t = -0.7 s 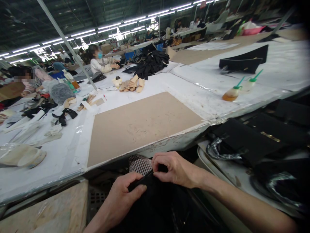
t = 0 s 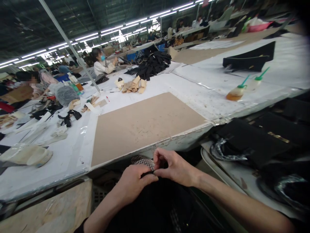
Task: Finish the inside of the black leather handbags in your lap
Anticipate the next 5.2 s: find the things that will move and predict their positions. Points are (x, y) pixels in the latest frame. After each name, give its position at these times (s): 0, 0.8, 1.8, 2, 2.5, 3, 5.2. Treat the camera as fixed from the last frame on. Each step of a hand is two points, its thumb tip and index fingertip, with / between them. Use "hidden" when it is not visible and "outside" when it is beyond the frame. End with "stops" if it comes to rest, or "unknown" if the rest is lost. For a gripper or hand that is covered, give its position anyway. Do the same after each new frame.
black leather handbag with gold clasps: (157, 206) (157, 197) (176, 204) (176, 205) (173, 209) (172, 211) (168, 174)
left hand: (156, 177)/(154, 181) (165, 169)/(165, 170) (162, 182)/(167, 186) (163, 182)/(169, 185) (159, 187)/(164, 187) (159, 188)/(160, 190) (118, 160)/(122, 160)
right hand: (158, 174)/(158, 164) (192, 214)/(184, 175) (191, 188)/(178, 184) (181, 191)/(173, 188) (176, 194)/(171, 195) (188, 193)/(189, 200) (168, 146)/(163, 151)

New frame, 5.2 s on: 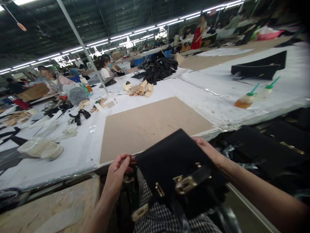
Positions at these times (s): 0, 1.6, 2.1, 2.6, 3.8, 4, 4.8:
black leather handbag with gold clasps: (178, 173) (177, 189) (175, 190) (165, 198) (167, 203) (161, 199) (153, 191)
left hand: (131, 157)/(133, 158) (148, 206)/(149, 189) (157, 209)/(157, 193) (147, 199)/(148, 210) (149, 199)/(147, 213) (145, 199)/(145, 207) (139, 182)/(139, 186)

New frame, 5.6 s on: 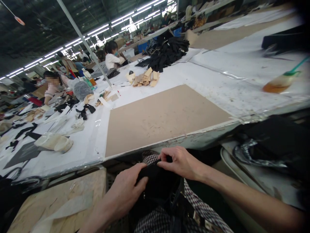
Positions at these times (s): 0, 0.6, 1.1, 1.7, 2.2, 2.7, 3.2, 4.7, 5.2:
black leather handbag with gold clasps: (159, 190) (162, 193) (163, 195) (153, 198) (178, 199) (183, 203) (183, 200) (183, 209) (185, 213)
left hand: (145, 178)/(150, 173) (155, 170)/(159, 172) (158, 172)/(161, 175) (163, 165)/(163, 163) (152, 188)/(151, 185) (166, 179)/(165, 171) (165, 182)/(159, 186) (167, 175)/(157, 179) (162, 179)/(152, 173)
right hand: (160, 163)/(166, 165) (163, 172)/(166, 172) (165, 166)/(170, 167) (166, 202)/(159, 181) (217, 193)/(205, 168) (214, 197)/(201, 182) (206, 187)/(198, 181) (174, 180)/(181, 183) (179, 184)/(185, 190)

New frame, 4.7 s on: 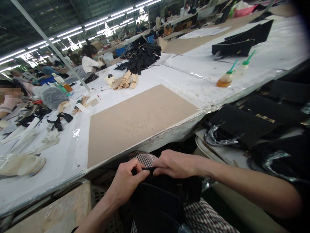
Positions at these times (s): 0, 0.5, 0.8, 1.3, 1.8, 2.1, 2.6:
black leather handbag with gold clasps: (164, 199) (167, 203) (170, 204) (173, 204) (176, 201) (175, 196) (178, 201)
left hand: (148, 171)/(139, 177) (144, 175)/(135, 172) (144, 177)/(145, 182) (146, 176)/(148, 179) (146, 177)/(149, 185) (146, 174)/(154, 181) (146, 171)/(153, 173)
right hand: (155, 174)/(161, 175) (160, 177)/(166, 180) (161, 176)/(170, 182) (152, 174)/(154, 176) (166, 173)/(169, 180) (179, 172)/(169, 179) (150, 174)/(145, 174)

